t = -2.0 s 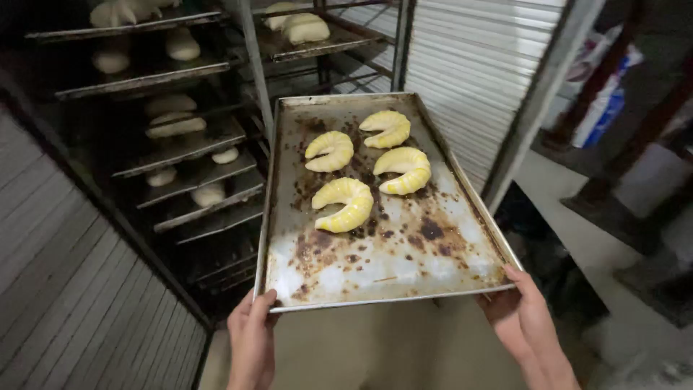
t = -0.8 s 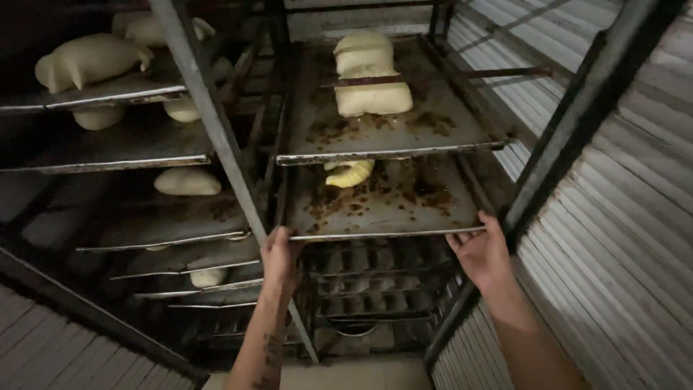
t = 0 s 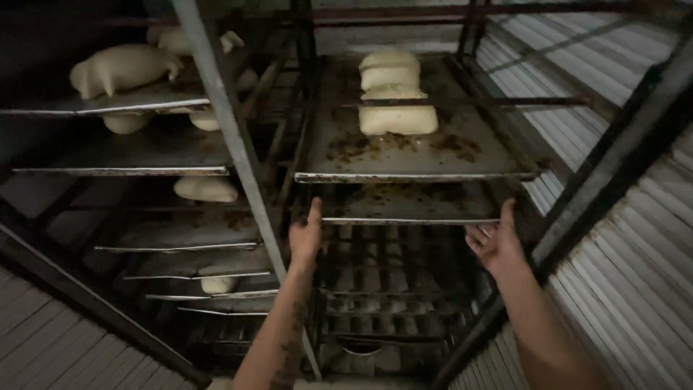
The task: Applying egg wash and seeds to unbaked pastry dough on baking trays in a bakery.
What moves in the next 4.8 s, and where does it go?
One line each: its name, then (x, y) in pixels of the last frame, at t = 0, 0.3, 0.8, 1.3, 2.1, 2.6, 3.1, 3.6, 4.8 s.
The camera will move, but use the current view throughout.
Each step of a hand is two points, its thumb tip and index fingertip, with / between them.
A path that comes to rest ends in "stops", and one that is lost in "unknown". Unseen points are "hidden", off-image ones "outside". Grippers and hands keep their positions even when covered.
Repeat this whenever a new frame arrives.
baking tray with yellow crescent pastries: (409, 202) (431, 197) (431, 197) (431, 197) (431, 197) (431, 197) (431, 197) hidden hidden
baking tray with three crab-shaped doughs: (130, 78) (130, 78) (130, 78) (186, 62) (143, 88) (46, 275) outside outside outside
left hand: (321, 202)/(315, 222) (322, 209)/(345, 231) (216, 135)/(220, 134) (198, 80)/(211, 88) (150, 140)/(150, 129) outside unknown
right hand: (512, 202)/(485, 216) (487, 219)/(458, 230) (410, 192)/(389, 204) (397, 201)/(374, 214) (409, 239)/(386, 246) (397, 297)/(374, 316) (248, 340)/(207, 387) outside outside

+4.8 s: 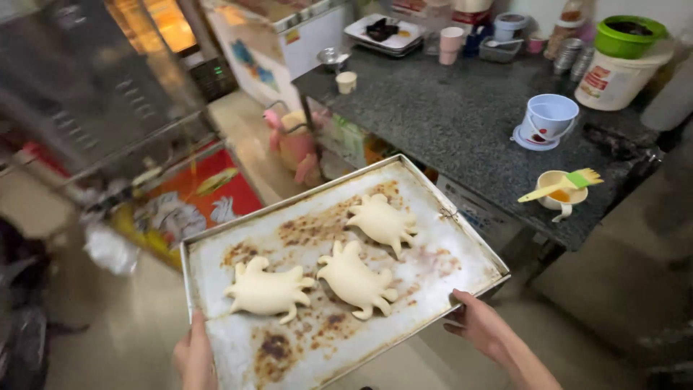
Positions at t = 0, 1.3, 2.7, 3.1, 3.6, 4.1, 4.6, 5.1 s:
baking tray with three crab-shaped doughs: (330, 271) (428, 129) (431, 112) stops
razor blade: hidden (325, 106) (329, 113) (351, 101) hidden hidden hidden hidden
left hand: (199, 316)/(207, 331) (357, 104)/(352, 116) (325, 111)/(327, 118) (350, 99)/(349, 102) (384, 91)/(381, 92) (387, 97)/(385, 97) (385, 106)/(383, 105) (385, 108)/(384, 109)
right hand: (457, 291)/(448, 303) (472, 195)/(460, 202) (444, 106)/(437, 117) (448, 105)/(441, 115) (465, 115)/(458, 124) (462, 121)/(456, 129) (462, 122)/(456, 131) (466, 127)/(459, 134)

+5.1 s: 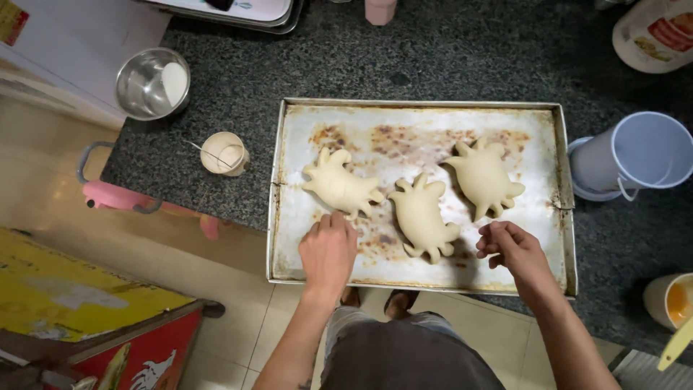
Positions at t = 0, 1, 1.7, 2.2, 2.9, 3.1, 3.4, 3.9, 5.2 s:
razor blade: hidden hidden (452, 216) hidden hidden hidden (479, 199) (259, 223) (204, 192)
left hand: (343, 226)/(340, 228) (400, 237)/(398, 235) (437, 229)/(432, 231) (482, 166)/(476, 168) (483, 195)/(481, 191) (480, 203)/(478, 198) (457, 213)/(453, 214) (256, 238)/(259, 237) (284, 204)/(289, 203)
right hand: (492, 225)/(481, 232) (514, 241)/(499, 248) (535, 243)/(520, 250) (564, 252)/(546, 256) (563, 251)/(546, 256) (564, 253)/(547, 257) (559, 239)/(542, 248) (457, 194)/(443, 203) (483, 220)/(467, 226)

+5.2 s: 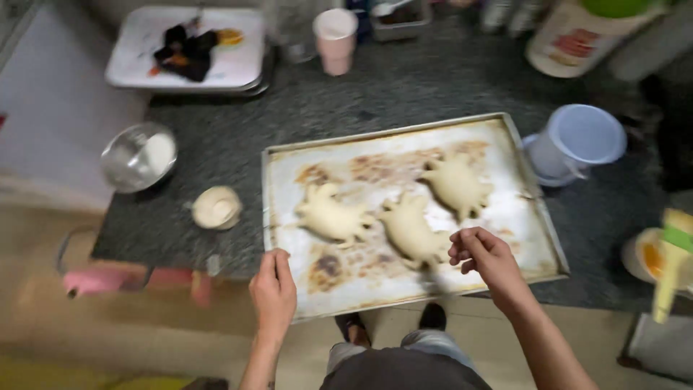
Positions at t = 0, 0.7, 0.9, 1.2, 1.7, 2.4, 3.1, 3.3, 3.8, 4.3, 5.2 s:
yellow and green pastry brush: (671, 263) (671, 263) (655, 282) (688, 276) (690, 212) (488, 221) (283, 163) (328, 186) (328, 196) (279, 230) (288, 230)
cream cup of egg wash: (657, 260) (657, 260) (682, 282) (665, 277) (638, 254) (498, 250) (406, 218) (409, 215) (419, 202) (421, 192) (398, 193)
left hand: (284, 258)/(287, 256) (655, 283)/(673, 279) (658, 279)/(666, 282) (682, 267)/(687, 267) outside (502, 229)/(479, 240) (295, 165)/(294, 167) (338, 189)/(335, 200) (337, 197)/(340, 215) (290, 227)/(290, 227) (294, 239)/(301, 226)
right hand: (466, 234)/(454, 243) outside (673, 299)/(662, 298) (650, 300)/(630, 303) (624, 278)/(608, 290) (507, 266)/(508, 283) (426, 246)/(420, 264) (430, 246)/(423, 266) (446, 232)/(439, 253) (449, 216)/(445, 239) (432, 217)/(428, 236)

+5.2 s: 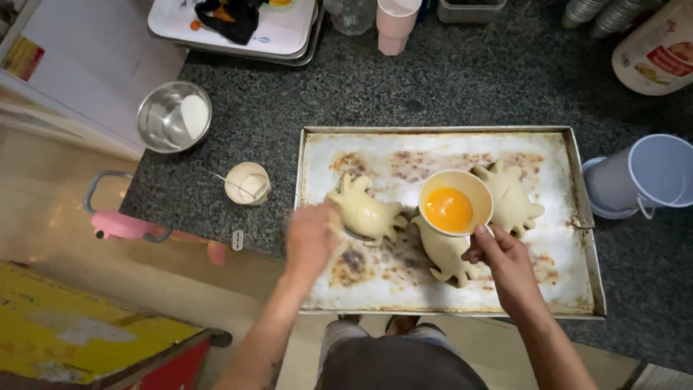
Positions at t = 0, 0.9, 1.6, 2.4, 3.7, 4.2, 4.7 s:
yellow and green pastry brush: (327, 217) (358, 189) (394, 220) (364, 210) (346, 245) (320, 198) (368, 192)
cream cup of egg wash: (455, 204) (473, 213) (478, 219) (483, 223) (467, 230) (471, 233) (496, 231)
left hand: (331, 226)/(340, 215) (351, 210)/(365, 200) (388, 214)/(392, 214) (383, 210)/(383, 210) (357, 244)/(360, 233) (330, 194)/(330, 187) (360, 198)/(361, 193)
right hand: (482, 230)/(473, 248) (496, 239)/(485, 258) (501, 246)/(490, 266) (508, 250)/(494, 268) (491, 259)/(478, 278) (492, 263)/(478, 279) (520, 263)/(507, 280)

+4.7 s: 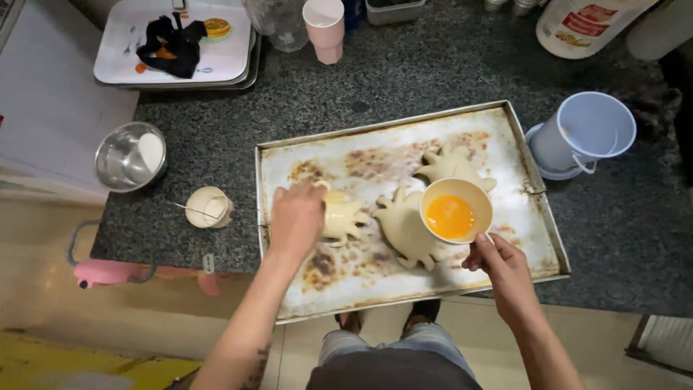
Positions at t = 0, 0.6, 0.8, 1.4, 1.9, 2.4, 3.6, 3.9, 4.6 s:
yellow and green pastry brush: (327, 195) (372, 238) (334, 195) (459, 204) (469, 208) (453, 203) (425, 261) (353, 218) (371, 252)
cream cup of egg wash: (456, 211) (464, 216) (468, 221) (462, 232) (468, 238) (473, 233) (519, 265) (520, 263) (520, 253)
left hand: (320, 202)/(321, 197) (352, 221)/(357, 217) (327, 199)/(328, 197) (481, 211)/(471, 207) (484, 216)/(461, 225) (468, 205)/(465, 201) (418, 261)/(418, 257) (370, 225)/(374, 223) (392, 250)/(395, 246)
right hand: (482, 237)/(474, 256) (496, 238)/(492, 258) (496, 239)/(495, 262) (489, 251)/(491, 271) (496, 260)/(498, 280) (503, 261)/(495, 280) (539, 303)/(524, 320) (541, 299)/(527, 315) (544, 287)/(528, 301)

